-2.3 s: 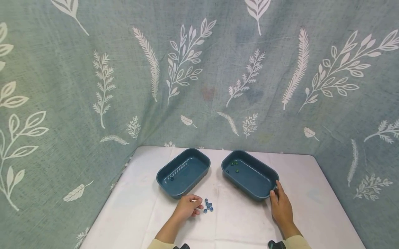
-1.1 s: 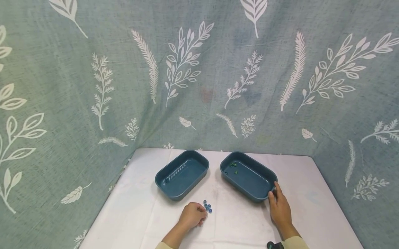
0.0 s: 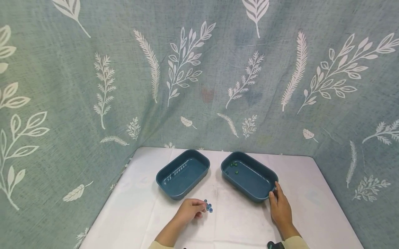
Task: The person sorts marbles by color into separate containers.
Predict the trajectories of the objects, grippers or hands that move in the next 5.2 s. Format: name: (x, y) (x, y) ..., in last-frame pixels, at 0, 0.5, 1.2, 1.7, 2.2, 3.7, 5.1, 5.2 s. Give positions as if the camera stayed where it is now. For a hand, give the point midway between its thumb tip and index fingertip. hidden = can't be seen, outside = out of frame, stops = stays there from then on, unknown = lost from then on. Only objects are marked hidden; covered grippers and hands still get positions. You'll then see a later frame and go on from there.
blue glass marble: hidden (203, 192) hidden hidden hidden hidden (170, 178) (170, 178)
left hand: (199, 205) (195, 192) (190, 179) (186, 172) (182, 168) (176, 173) (188, 178) (189, 181)

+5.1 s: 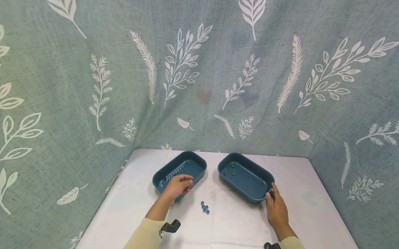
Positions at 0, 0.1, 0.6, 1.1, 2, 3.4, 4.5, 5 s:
left hand: (185, 179) (186, 182) (192, 194) (193, 199) (196, 201) (197, 196) (184, 170) (181, 165)

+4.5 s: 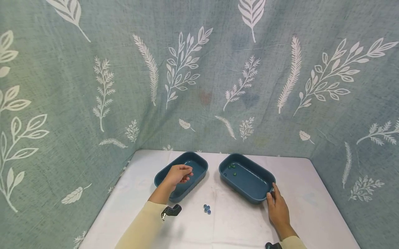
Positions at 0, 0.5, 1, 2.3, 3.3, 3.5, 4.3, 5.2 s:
left hand: (185, 170) (182, 165) (182, 168) (179, 170) (189, 176) (192, 181) (195, 201) (199, 205)

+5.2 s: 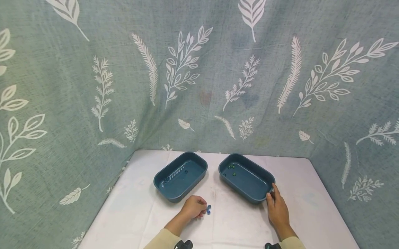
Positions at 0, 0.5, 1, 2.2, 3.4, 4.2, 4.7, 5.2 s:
left hand: (199, 205) (197, 205) (195, 200) (183, 173) (175, 169) (176, 172) (175, 173) (175, 167)

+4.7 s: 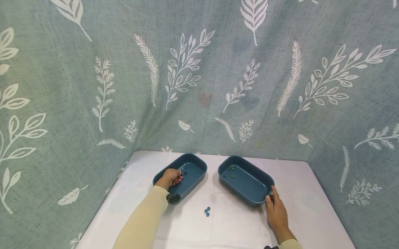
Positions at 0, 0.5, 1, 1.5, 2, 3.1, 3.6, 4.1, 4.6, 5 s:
blue glass marble: (206, 211) (206, 211) (206, 211) (206, 211) (206, 211) (206, 211) (207, 210) (206, 209) (204, 206) (203, 201)
left hand: (174, 174) (174, 168) (182, 174) (187, 188) (193, 204) (199, 209) (200, 210) (198, 209) (196, 204) (195, 199)

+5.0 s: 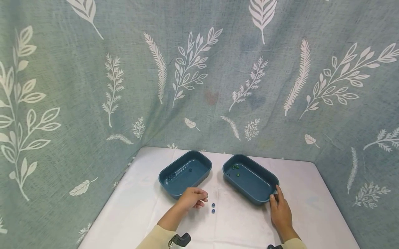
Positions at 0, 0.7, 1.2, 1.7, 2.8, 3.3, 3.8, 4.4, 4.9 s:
left hand: (199, 195) (194, 181) (188, 174) (183, 168) (179, 171) (179, 172) (179, 170) (183, 167) (195, 179)

